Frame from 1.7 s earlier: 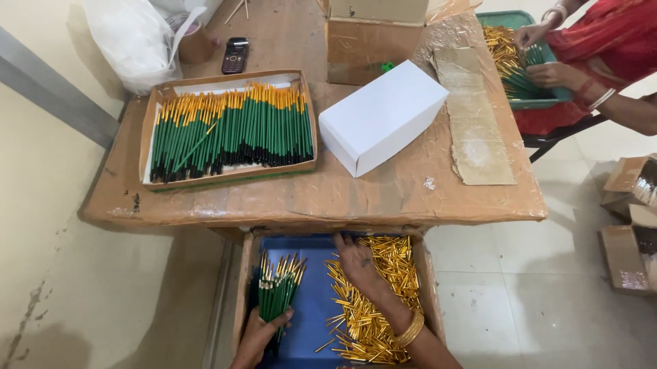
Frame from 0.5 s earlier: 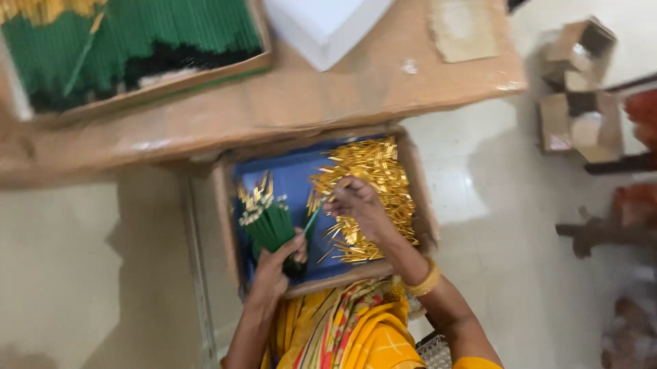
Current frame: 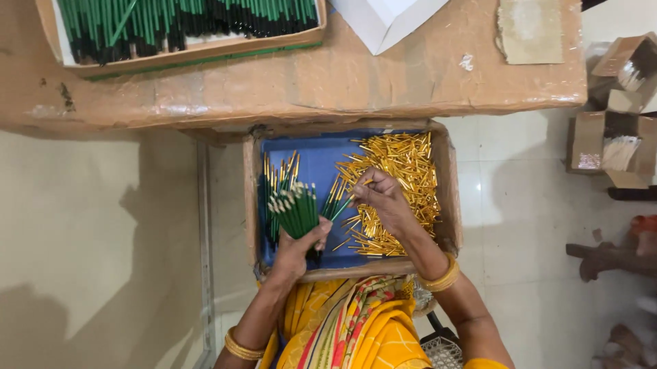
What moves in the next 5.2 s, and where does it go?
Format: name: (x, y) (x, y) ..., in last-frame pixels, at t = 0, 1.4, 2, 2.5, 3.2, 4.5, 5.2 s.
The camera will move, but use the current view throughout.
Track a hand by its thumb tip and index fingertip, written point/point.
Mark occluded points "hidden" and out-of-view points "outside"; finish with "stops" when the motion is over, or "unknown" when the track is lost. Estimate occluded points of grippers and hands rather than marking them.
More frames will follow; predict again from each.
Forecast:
bundle of green brush handles: (298, 218) (290, 218) (291, 214) (312, 226) (288, 217) (291, 214) (323, 245)
left hand: (327, 227)/(326, 225) (312, 230)/(309, 222) (316, 223)/(317, 217) (312, 232)/(310, 224) (315, 223)/(312, 219) (313, 224)/(314, 220) (322, 248)/(321, 226)
right hand: (357, 188)/(357, 189) (347, 168)/(349, 163) (349, 175)/(346, 180) (343, 189)/(341, 191) (348, 176)/(346, 179) (346, 174)/(344, 173) (344, 195)/(347, 200)

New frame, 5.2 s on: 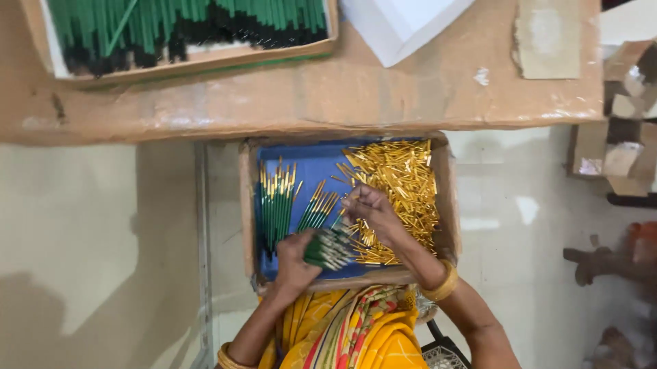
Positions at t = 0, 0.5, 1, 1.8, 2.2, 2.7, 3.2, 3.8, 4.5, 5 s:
bundle of green brush handles: (325, 250) (278, 243) (271, 229) (291, 237) (280, 228) (292, 227) (290, 235) (292, 224) (309, 239) (280, 233)
left hand: (324, 253)/(324, 231) (298, 242)/(294, 239) (297, 234)/(297, 225) (306, 240)/(298, 233) (304, 236)/(304, 226) (320, 237)/(315, 230) (309, 242)/(306, 244) (314, 233)/(317, 227) (318, 246)/(317, 229) (300, 240)/(299, 239)
right hand: (347, 199)/(351, 204) (320, 198)/(304, 188) (322, 188)/(321, 183) (350, 179)/(350, 177) (338, 178)/(341, 173) (343, 196)/(344, 199) (347, 169)/(343, 160) (345, 189)/(343, 191) (344, 204)/(344, 207) (340, 170)/(339, 163)

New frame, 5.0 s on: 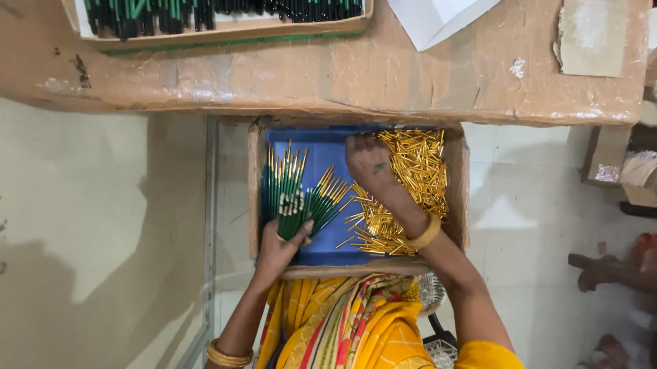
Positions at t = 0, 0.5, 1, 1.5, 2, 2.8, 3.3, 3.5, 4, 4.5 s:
bundle of green brush handles: (291, 216) (302, 204) (309, 225) (296, 208) (321, 226) (299, 204) (316, 219) (299, 218) (318, 221) (296, 206)
left hand: (310, 225)/(309, 223) (325, 217)/(328, 211) (315, 234)/(307, 223) (322, 219)/(326, 210) (319, 232)/(318, 220) (321, 215)/(323, 209) (309, 227)/(308, 208) (306, 223)/(302, 205) (307, 238)/(305, 215) (322, 218)/(323, 209)
right hand: (355, 156)/(354, 149) (362, 175)/(359, 175) (350, 176)/(358, 166) (360, 174)/(359, 173) (348, 188)/(347, 194) (361, 165)/(360, 167) (348, 199)/(350, 204) (342, 216)/(350, 214) (365, 154)/(362, 147) (363, 169)/(360, 171)

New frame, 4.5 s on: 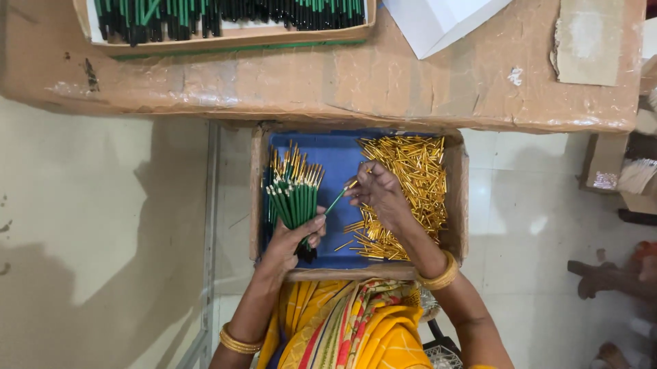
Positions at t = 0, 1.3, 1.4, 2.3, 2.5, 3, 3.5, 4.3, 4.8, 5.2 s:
bundle of green brush handles: (296, 208) (304, 216) (297, 213) (306, 219) (291, 212) (294, 198) (304, 210) (292, 208) (296, 206) (297, 204)
left hand: (321, 220)/(323, 211) (310, 230)/(304, 215) (315, 224)/(313, 223) (314, 222)/(305, 213) (307, 219)/(306, 216) (318, 207)/(320, 198) (307, 217)/(302, 203) (309, 217)/(302, 208) (319, 216)/(317, 205) (320, 214)/(325, 208)
right hand: (362, 172)/(359, 174) (367, 148)/(367, 141) (368, 148)/(373, 141) (349, 160)/(350, 151) (357, 145)/(353, 128) (354, 165)/(351, 168) (338, 171)/(342, 168) (367, 154)/(359, 149) (363, 151)/(359, 146) (354, 174)/(354, 177)

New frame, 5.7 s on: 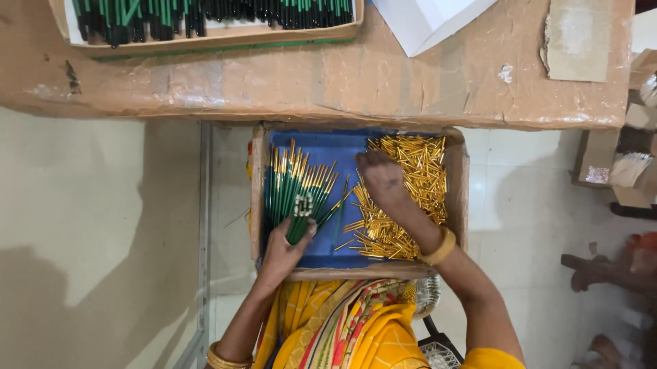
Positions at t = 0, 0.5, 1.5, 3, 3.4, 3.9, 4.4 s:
bundle of green brush handles: (300, 219) (298, 207) (303, 214) (294, 204) (299, 207) (303, 213) (319, 221)
left hand: (315, 229)/(309, 225) (322, 215)/(322, 216) (316, 223)/(314, 218) (318, 213)/(320, 215) (321, 214)/(325, 210) (322, 219)/(324, 214) (327, 229)/(319, 225)
right hand: (359, 164)/(360, 163) (367, 160)/(361, 153) (366, 146)/(368, 145) (363, 152)/(360, 140) (359, 170)/(356, 172) (349, 181)/(345, 184) (354, 213)/(343, 206)

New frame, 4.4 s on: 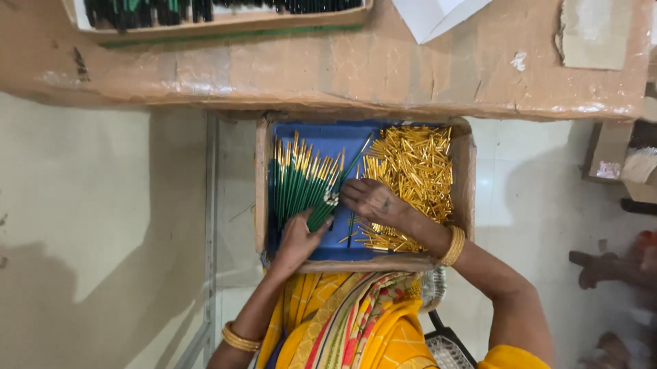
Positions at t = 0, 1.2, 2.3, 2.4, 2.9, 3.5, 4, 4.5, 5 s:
bundle of green brush handles: (322, 211) (301, 194) (312, 204) (330, 216) (294, 207) (298, 191) (304, 208) (296, 197) (306, 205)
left hand: (331, 219)/(323, 216) (315, 204)/(316, 201) (336, 217)/(337, 206) (339, 220)/(338, 210) (306, 216)/(306, 211) (323, 201)/(328, 193) (313, 211)/(304, 199) (322, 208)/(328, 197) (312, 207)/(302, 194)
right hand: (358, 203)/(347, 196) (372, 164)/(371, 157) (361, 182)/(362, 184) (360, 185)/(361, 188) (350, 151)/(350, 144) (361, 158)/(359, 160) (356, 149)/(359, 141) (357, 166)/(355, 167) (357, 180)/(348, 170)

